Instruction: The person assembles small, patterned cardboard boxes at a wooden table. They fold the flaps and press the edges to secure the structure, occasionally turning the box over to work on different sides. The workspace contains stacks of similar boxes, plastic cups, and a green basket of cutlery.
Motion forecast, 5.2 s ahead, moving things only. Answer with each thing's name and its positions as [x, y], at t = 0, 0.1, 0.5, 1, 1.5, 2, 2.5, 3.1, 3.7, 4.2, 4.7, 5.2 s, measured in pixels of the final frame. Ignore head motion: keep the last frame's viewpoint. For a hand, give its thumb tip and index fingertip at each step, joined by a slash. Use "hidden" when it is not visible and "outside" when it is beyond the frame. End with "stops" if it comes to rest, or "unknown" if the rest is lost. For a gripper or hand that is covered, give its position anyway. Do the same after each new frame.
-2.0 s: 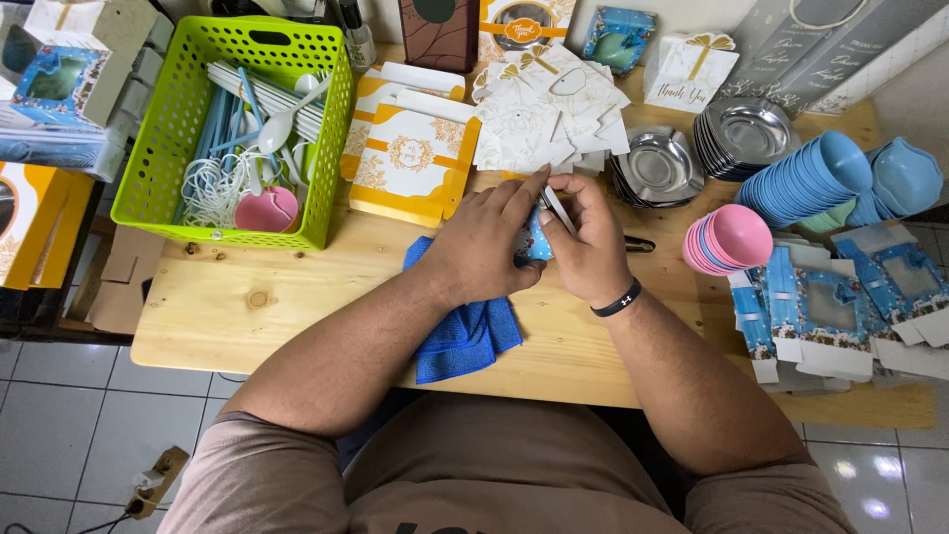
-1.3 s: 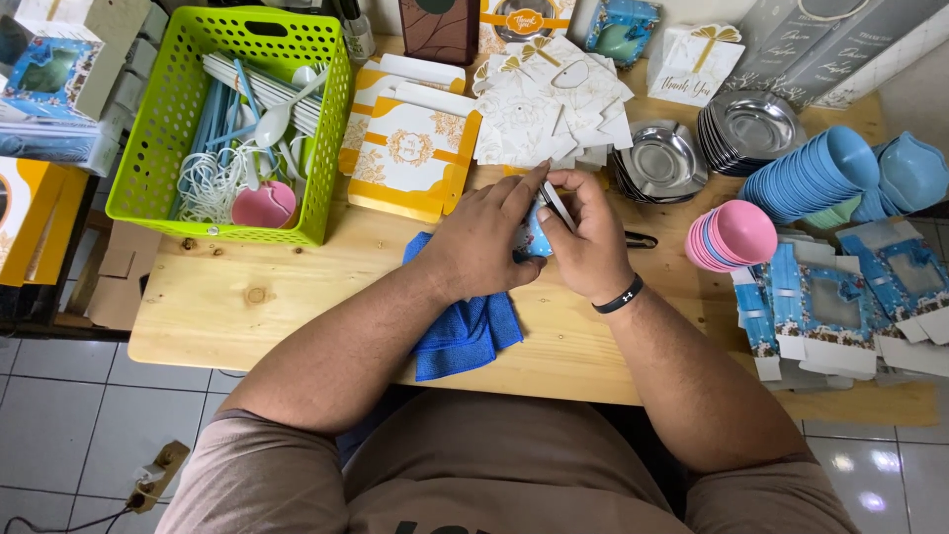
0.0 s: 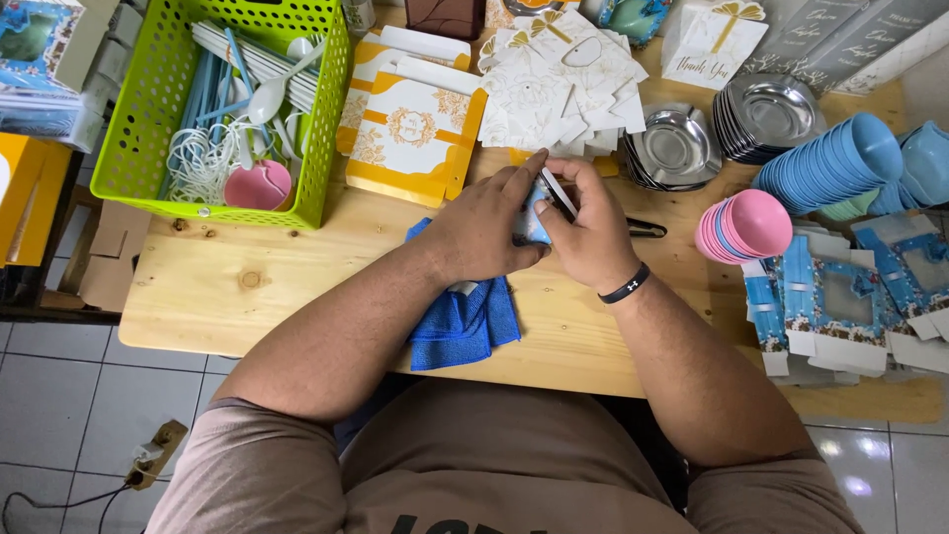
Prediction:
right hand: [540, 205]/[548, 165] [538, 205]/[547, 165] [536, 209]/[545, 165] [529, 213]/[544, 165] stops

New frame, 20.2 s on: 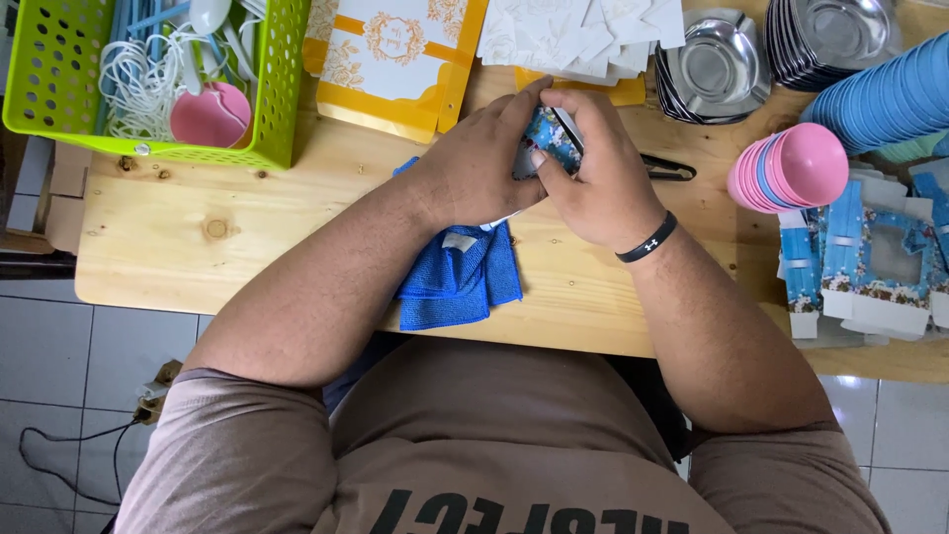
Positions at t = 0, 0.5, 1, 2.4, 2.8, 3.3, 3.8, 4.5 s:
left hand: [546, 177]/[543, 78] [548, 178]/[543, 80] [548, 180]/[542, 78] [546, 177]/[543, 77] [544, 177]/[542, 79] [547, 191]/[541, 143] [549, 176]/[540, 132] [568, 196]/[567, 61]

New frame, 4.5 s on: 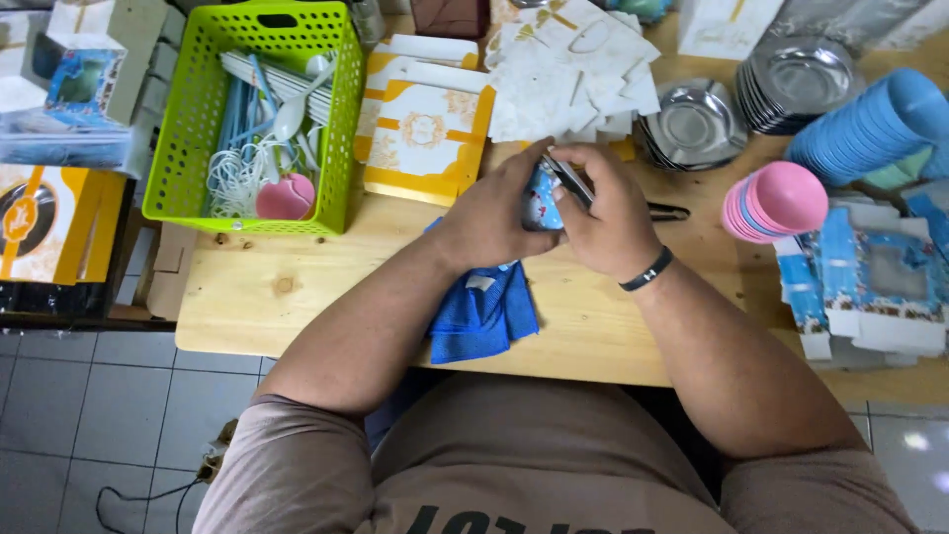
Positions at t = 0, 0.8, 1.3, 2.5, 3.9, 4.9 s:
small blue patterned cardboard box: [547, 199] [545, 194] [541, 195] [539, 195] [536, 201] [531, 211]
left hand: [562, 238]/[550, 135] [562, 234]/[545, 137] [561, 233]/[544, 133] [555, 234]/[543, 134] [537, 173]/[532, 126] [531, 167]/[528, 148]
right hand: [559, 186]/[558, 150] [570, 170]/[553, 152] [556, 184]/[546, 145] [541, 195]/[542, 137] [567, 168]/[553, 144] [554, 190]/[551, 149]

